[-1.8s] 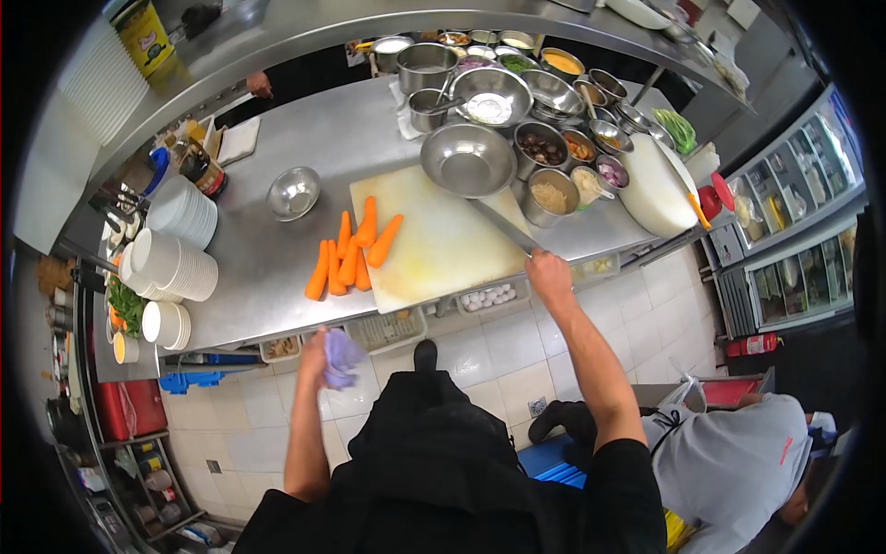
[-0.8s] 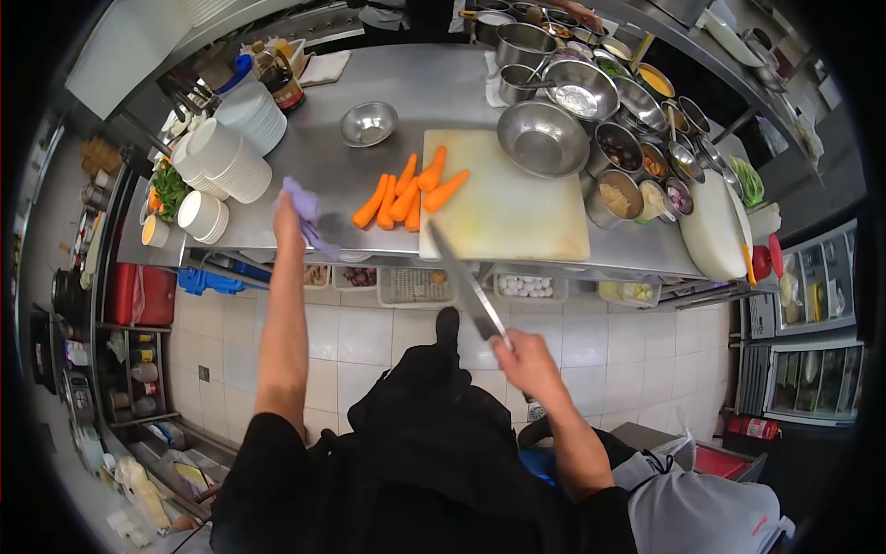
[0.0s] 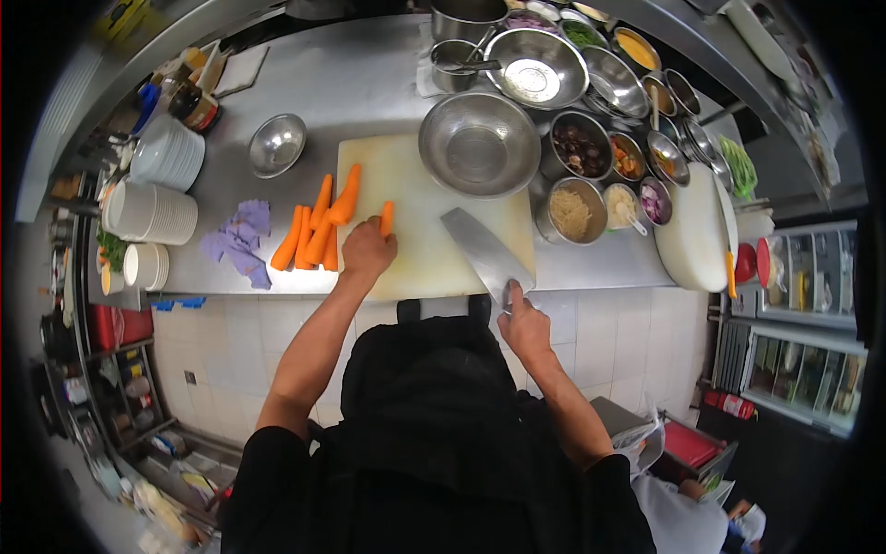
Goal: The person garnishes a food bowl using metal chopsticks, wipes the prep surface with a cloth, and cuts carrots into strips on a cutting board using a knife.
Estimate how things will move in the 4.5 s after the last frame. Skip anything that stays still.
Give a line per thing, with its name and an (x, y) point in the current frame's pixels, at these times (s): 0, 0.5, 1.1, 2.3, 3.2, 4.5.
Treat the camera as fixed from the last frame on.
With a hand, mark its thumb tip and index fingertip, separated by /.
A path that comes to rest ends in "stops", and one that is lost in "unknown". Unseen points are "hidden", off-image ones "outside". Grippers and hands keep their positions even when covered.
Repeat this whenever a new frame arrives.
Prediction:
steel cleaver knife: (487, 258) (486, 254) (472, 268) (457, 257) (460, 259) (450, 256)
peeled carrot: (386, 222) (434, 250) (441, 258) stops
left hand: (394, 240)/(379, 225) (429, 250)/(425, 237) (443, 261)/(445, 257) (443, 260)/(443, 256) (440, 260)/(441, 257) (434, 260)/(437, 257)
right hand: (503, 315)/(517, 282) (517, 284)/(518, 274) (519, 311)/(516, 301) (495, 293)/(493, 286) (501, 303)/(499, 293) (488, 298)/(486, 289)

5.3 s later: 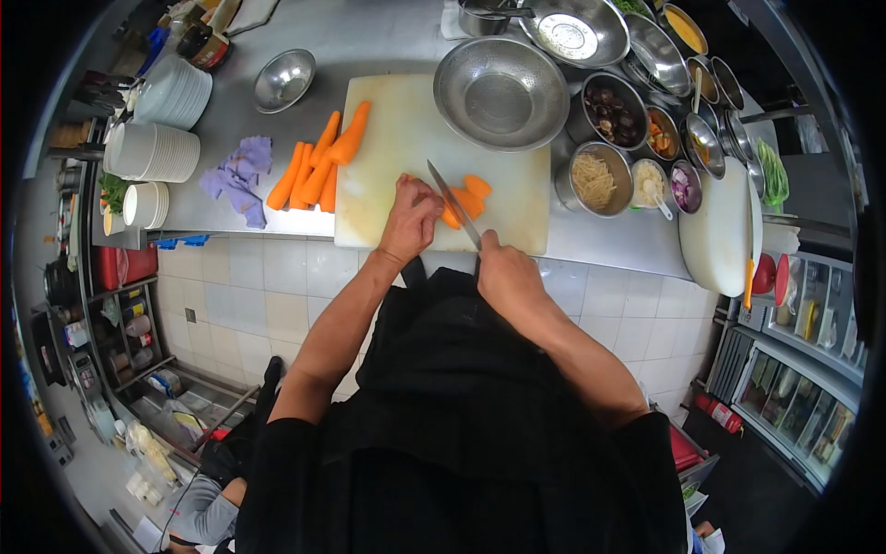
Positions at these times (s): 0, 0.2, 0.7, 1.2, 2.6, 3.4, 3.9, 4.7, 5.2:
steel cleaver knife: (457, 206) (461, 221) (455, 207) (450, 207) (442, 199) (441, 199) (434, 195) stops
peeled carrot: (447, 213) (446, 213) (444, 213) (443, 212) (436, 205) (433, 202) (428, 201) (419, 194) (418, 195)
left hand: (434, 209)/(438, 208) (435, 208)/(438, 208) (429, 208)/(436, 207) (429, 206)/(434, 207) (424, 201)/(431, 197) (420, 197)/(429, 192) (418, 195)/(424, 191) (409, 188)/(414, 186) (407, 190)/(412, 188)
right hand: (493, 263)/(493, 252) (498, 275)/(497, 264) (491, 267)/(491, 254) (481, 259)/(481, 244) (473, 246)/(474, 232) (478, 244)/(478, 230) (470, 241)/(468, 227) (464, 237)/(464, 224) (464, 235)/(463, 222)

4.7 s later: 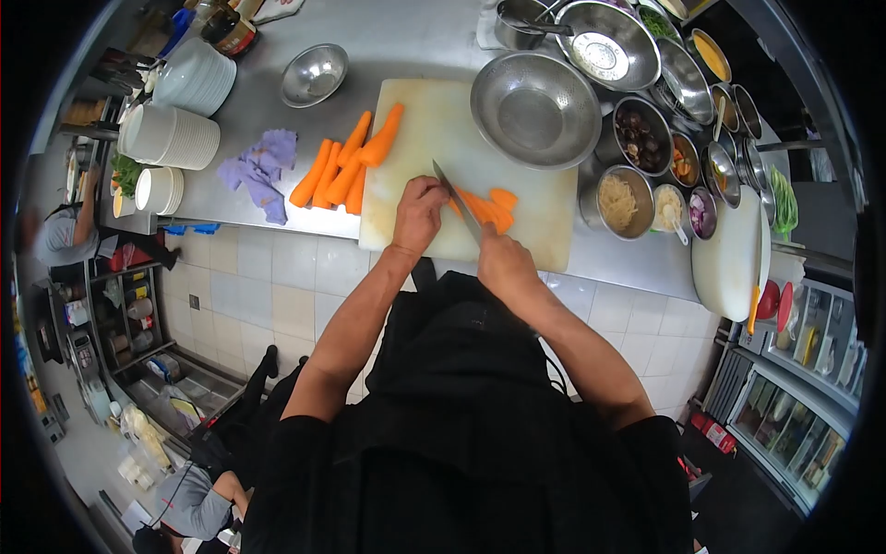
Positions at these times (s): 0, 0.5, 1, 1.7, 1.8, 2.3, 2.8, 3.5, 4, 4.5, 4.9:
steel cleaver knife: (461, 205) (461, 206) (460, 200) (463, 203) (463, 202) (473, 205) (502, 231) (468, 219) (484, 224) (462, 219) (456, 208)
peeled carrot: (451, 205) (450, 206) (449, 201) (448, 198) (449, 199) (447, 194) (443, 191) (419, 205) (448, 213) stops
left hand: (441, 198)/(446, 197) (438, 199)/(444, 198) (433, 194)/(440, 193) (431, 193)/(439, 190) (431, 192)/(440, 190) (436, 194)/(441, 186) (438, 195)/(450, 190) (416, 222)/(412, 195) (436, 229)/(434, 202) (447, 224)/(453, 219) (442, 218)/(450, 220)
right hand: (493, 251)/(493, 238) (495, 249)/(494, 237) (498, 247)/(497, 236) (498, 247)/(496, 234) (500, 249)/(498, 236) (497, 253)/(506, 245) (508, 273)/(519, 273) (488, 257)/(495, 249) (506, 271)/(508, 259) (490, 276)/(493, 260) (485, 260)/(487, 247)

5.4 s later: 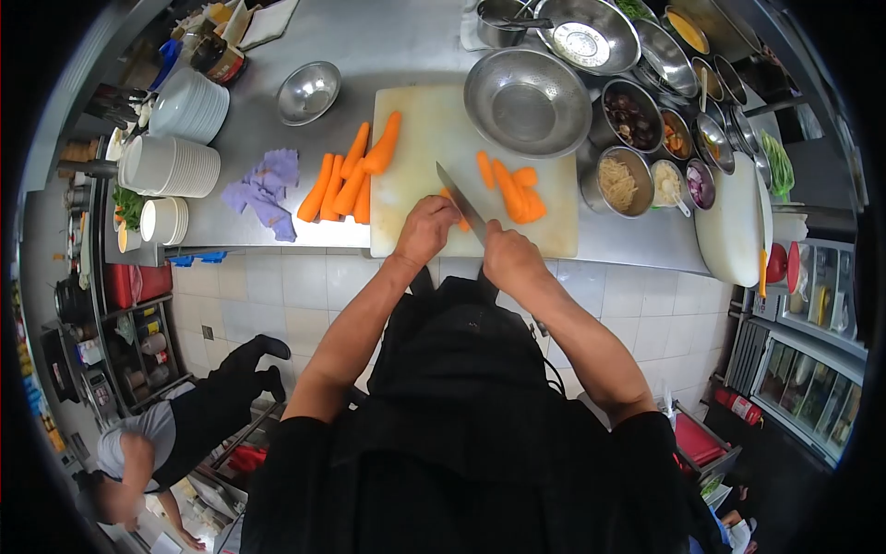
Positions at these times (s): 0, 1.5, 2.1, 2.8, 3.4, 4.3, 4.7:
steel cleaver knife: (462, 204) (464, 230) (471, 210) (463, 208) (458, 212) (460, 225) (471, 226)
carrot slice: (486, 169) (492, 172) (455, 208) (456, 222) (456, 224) (464, 226) hidden
stack of carrot slices: (505, 183) (505, 183) (505, 183) (505, 183) (505, 183) (504, 183) (459, 157)
left hand: (450, 218)/(457, 217) (477, 167)/(493, 160) (456, 219)/(444, 202) (449, 220)/(452, 216) (448, 221)/(451, 216) (498, 189)/(510, 184) (463, 184)/(463, 167)
right hand: (497, 249)/(497, 237) (482, 266)/(481, 254) (499, 254)/(502, 242) (493, 255)/(493, 245) (492, 254)/(492, 244) (483, 270)/(481, 257) (492, 253)/(496, 247)

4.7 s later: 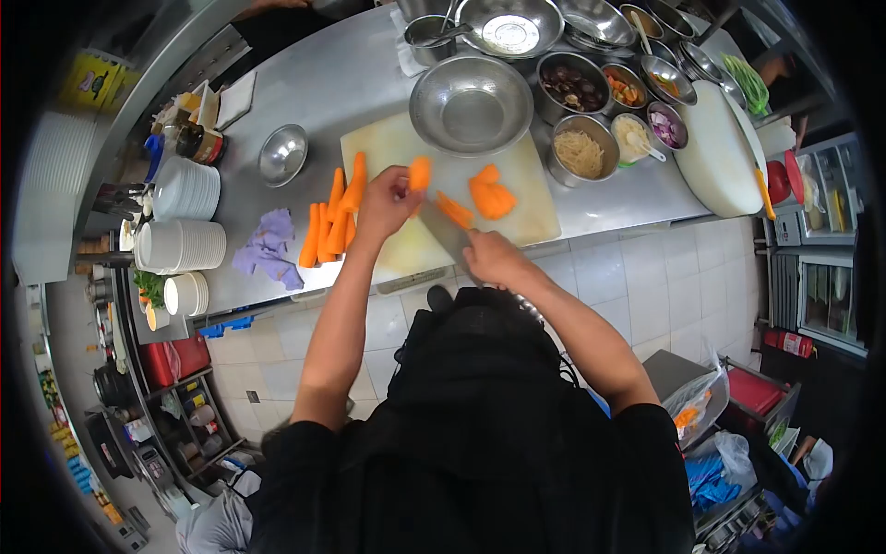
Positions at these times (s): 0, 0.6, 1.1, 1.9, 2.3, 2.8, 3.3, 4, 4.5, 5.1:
steel cleaver knife: (446, 233) (427, 222) (425, 222) (421, 222) (421, 223) (426, 220) (428, 217) (417, 239) (416, 234) (443, 217)
stack of carrot slices: (419, 175) (436, 235) (442, 239) (438, 240) (436, 239) (431, 239) (425, 237) hidden hidden hidden
stack of carrot slices: (485, 197) (485, 197) (485, 197) (485, 197) (485, 197) (485, 197) (485, 197) (493, 201) (489, 200) (431, 235)
left hand: (425, 197)/(422, 182) (425, 244)/(417, 226) (424, 233)/(426, 231) (422, 235)/(423, 232) (421, 236)/(423, 235) (417, 237)/(419, 235) (410, 235)/(411, 229) (480, 209)/(496, 199) (477, 207)/(488, 192) (429, 244)/(409, 215)
right hand: (471, 253)/(475, 246) (471, 257)/(469, 245) (469, 251)/(466, 240) (462, 252)/(459, 239) (461, 252)/(459, 243) (468, 254)/(465, 244) (465, 252)/(463, 241) (458, 272)/(452, 257) (455, 265)/(454, 253) (478, 247)/(480, 239)

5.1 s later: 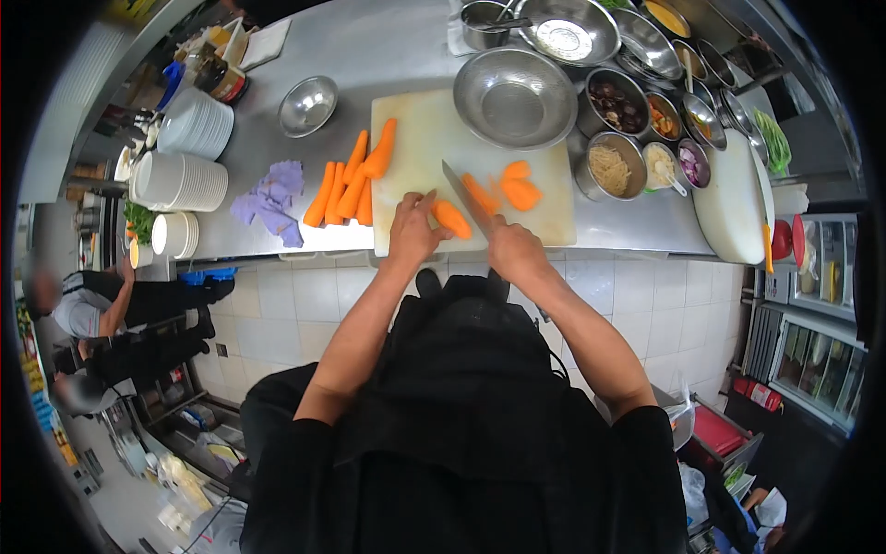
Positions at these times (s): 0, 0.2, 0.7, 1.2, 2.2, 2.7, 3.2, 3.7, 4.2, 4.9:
steel cleaver knife: (469, 202) (456, 203) (455, 204) (457, 207) (448, 207) (441, 209) (435, 218) (439, 214) (480, 195) (464, 200)
stack of carrot slices: (521, 194) (521, 194) (521, 194) (521, 194) (521, 194) (521, 194) (521, 194) (527, 197) (462, 210) (453, 209)
left hand: (447, 225)/(433, 192) (445, 228)/(441, 199) (445, 214)/(448, 209) (445, 216)/(446, 213) (439, 221)/(442, 220) (437, 222)/(441, 221) (485, 187)/(495, 175) (517, 202)/(533, 186) (451, 213)/(459, 207) (466, 223)/(455, 209)
right hand: (499, 239)/(501, 231) (496, 246)/(496, 238) (494, 243)/(492, 234) (495, 245)/(493, 234) (485, 247)/(484, 239) (479, 248)/(478, 238) (476, 256)/(474, 244) (472, 258)/(472, 246) (510, 229)/(511, 219) (505, 240)/(503, 231)

